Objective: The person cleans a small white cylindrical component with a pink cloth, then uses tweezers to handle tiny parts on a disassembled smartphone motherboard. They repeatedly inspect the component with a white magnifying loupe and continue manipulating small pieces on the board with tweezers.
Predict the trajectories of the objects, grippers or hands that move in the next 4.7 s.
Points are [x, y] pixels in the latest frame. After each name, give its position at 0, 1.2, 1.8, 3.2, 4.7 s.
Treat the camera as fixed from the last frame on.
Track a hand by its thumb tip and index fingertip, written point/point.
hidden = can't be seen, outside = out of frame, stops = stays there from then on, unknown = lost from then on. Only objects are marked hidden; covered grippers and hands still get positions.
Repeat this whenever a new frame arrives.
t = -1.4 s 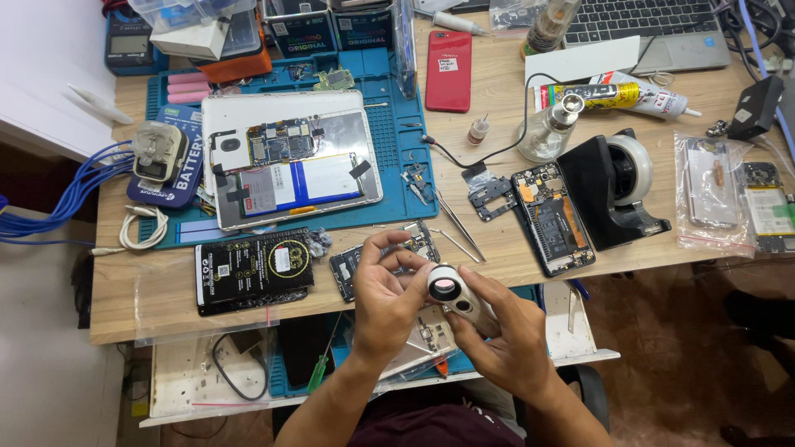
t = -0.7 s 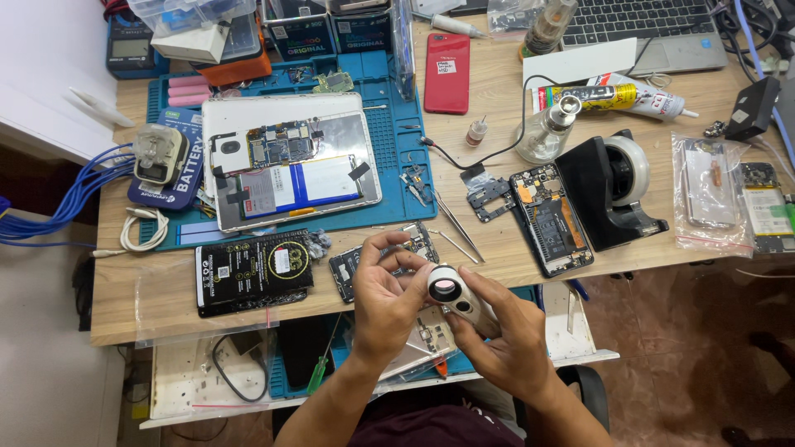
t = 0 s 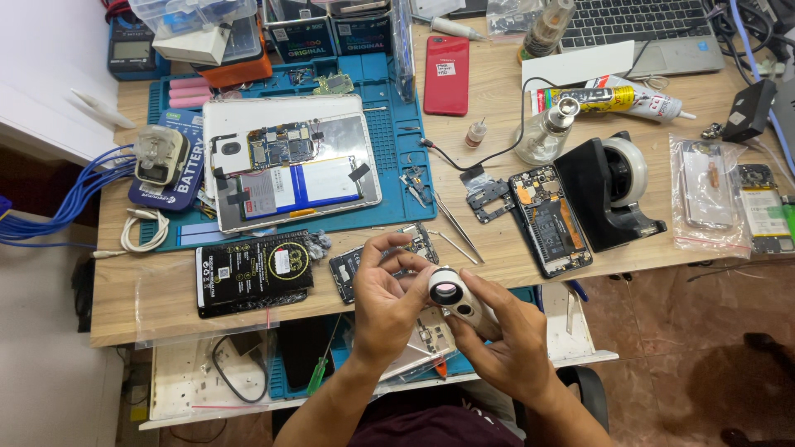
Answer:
white magnifying loupe: [465, 304] [467, 307] [466, 308] [467, 309] [529, 261]
left hand: [435, 271]/[410, 243] [437, 272]/[412, 245] [437, 273]/[413, 246] [437, 274]/[411, 248] [419, 270]/[399, 247]
right hand: [450, 316]/[467, 275] [452, 319]/[469, 278] [451, 321]/[468, 279] [451, 322]/[470, 280] [519, 270]/[528, 251]

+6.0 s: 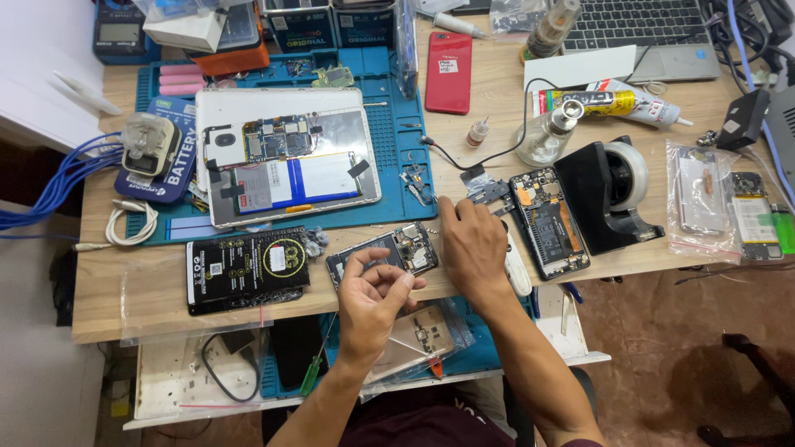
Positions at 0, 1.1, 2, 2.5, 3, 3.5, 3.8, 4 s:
curved metal tweezers: hidden [481, 292] [497, 297] [491, 298] [499, 309] [492, 325] [498, 311] [499, 300]
tiny phone component: hidden [436, 286] [447, 291] [443, 292] [433, 286] [437, 286] [442, 263] [445, 250]
left hand: [410, 278]/[387, 252] [429, 287]/[416, 268] [438, 294]/[423, 272] [437, 295]/[421, 274] [428, 289]/[411, 271] [429, 286]/[413, 271] [436, 262]/[421, 250] [437, 249]/[421, 235]
right hand: [451, 220]/[444, 203] [474, 298]/[470, 292] [459, 296]/[466, 282] [449, 290]/[457, 281] [483, 296]/[481, 276] [459, 309]/[466, 297] [468, 291]/[476, 277] [463, 278]/[464, 265]

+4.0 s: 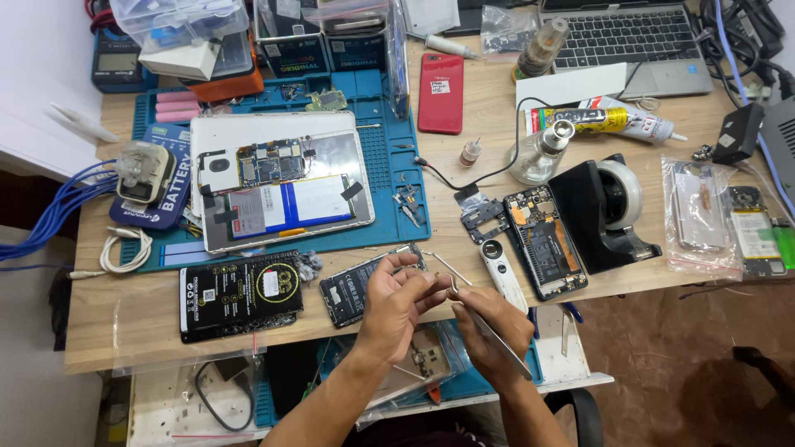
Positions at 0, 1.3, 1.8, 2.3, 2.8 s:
curved metal tweezers: [492, 333] [472, 333] stops

